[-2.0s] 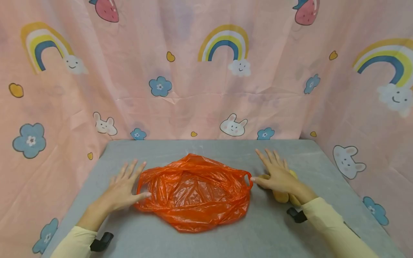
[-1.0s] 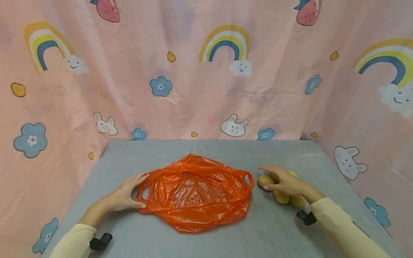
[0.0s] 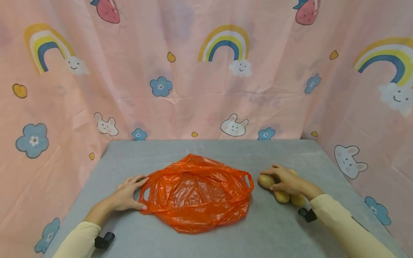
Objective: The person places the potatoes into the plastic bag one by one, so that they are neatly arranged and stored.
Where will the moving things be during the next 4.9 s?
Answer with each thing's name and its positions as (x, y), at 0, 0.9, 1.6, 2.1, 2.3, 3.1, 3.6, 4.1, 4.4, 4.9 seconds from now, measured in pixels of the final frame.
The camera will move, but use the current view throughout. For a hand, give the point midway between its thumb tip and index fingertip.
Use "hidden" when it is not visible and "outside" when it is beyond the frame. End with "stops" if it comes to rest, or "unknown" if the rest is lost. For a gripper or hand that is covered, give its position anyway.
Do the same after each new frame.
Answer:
yellow potato: (266, 181) (263, 163) (255, 157) (244, 160) (239, 162) (216, 163) (198, 165) (178, 171) (171, 174) (162, 180)
right hand: (268, 180) (266, 161) (258, 156) (246, 159) (241, 161) (216, 162) (199, 164) (180, 170) (173, 173) (164, 180)

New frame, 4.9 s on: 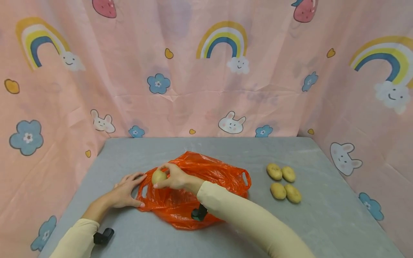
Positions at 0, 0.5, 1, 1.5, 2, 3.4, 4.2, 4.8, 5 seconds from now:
yellow potato: (159, 178) (157, 184) (158, 187) stops
right hand: (162, 178) (162, 184) (163, 188) (163, 189) (163, 189) (180, 177) (202, 169) (231, 158) (241, 153)

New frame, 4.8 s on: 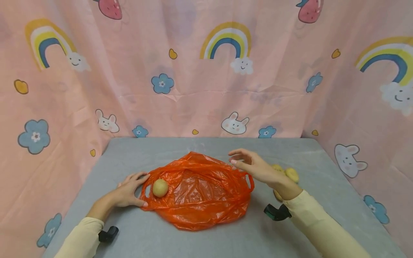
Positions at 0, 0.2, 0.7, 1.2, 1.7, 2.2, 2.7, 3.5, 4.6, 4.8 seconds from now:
yellow potato: (277, 171) (277, 171) (277, 171) (277, 171) (277, 171) (278, 173) (278, 173) (277, 170) (271, 158) (268, 158)
right hand: (235, 159) (245, 154) (265, 149) (276, 151) (281, 160) (281, 170) (281, 171) (280, 169) (274, 157) (271, 157)

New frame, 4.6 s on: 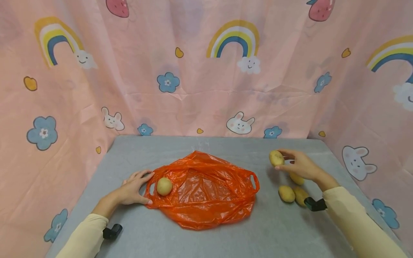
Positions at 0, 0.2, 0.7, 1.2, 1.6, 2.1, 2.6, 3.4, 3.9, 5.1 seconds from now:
yellow potato: (277, 159) (274, 158) (267, 159) (257, 161) (245, 166) (228, 174) (217, 181) (189, 188) (181, 187) (179, 184)
right hand: (280, 158) (277, 158) (269, 157) (259, 161) (247, 166) (232, 173) (221, 181) (194, 189) (186, 188) (184, 184)

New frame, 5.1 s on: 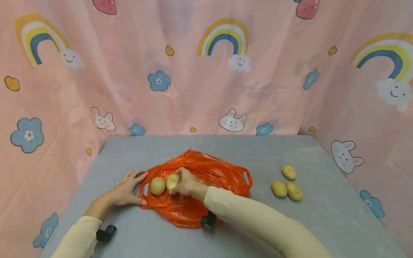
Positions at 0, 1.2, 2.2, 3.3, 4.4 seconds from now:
right hand: (178, 183) (178, 184) (182, 176) (201, 166) (240, 151)

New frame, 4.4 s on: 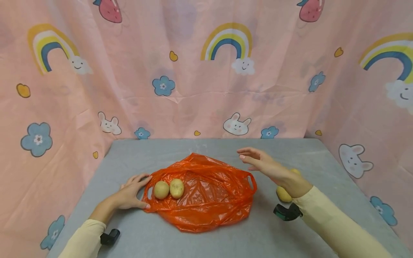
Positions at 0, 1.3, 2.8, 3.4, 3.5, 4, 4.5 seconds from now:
right hand: (244, 154) (279, 155) (299, 169) (299, 173) stops

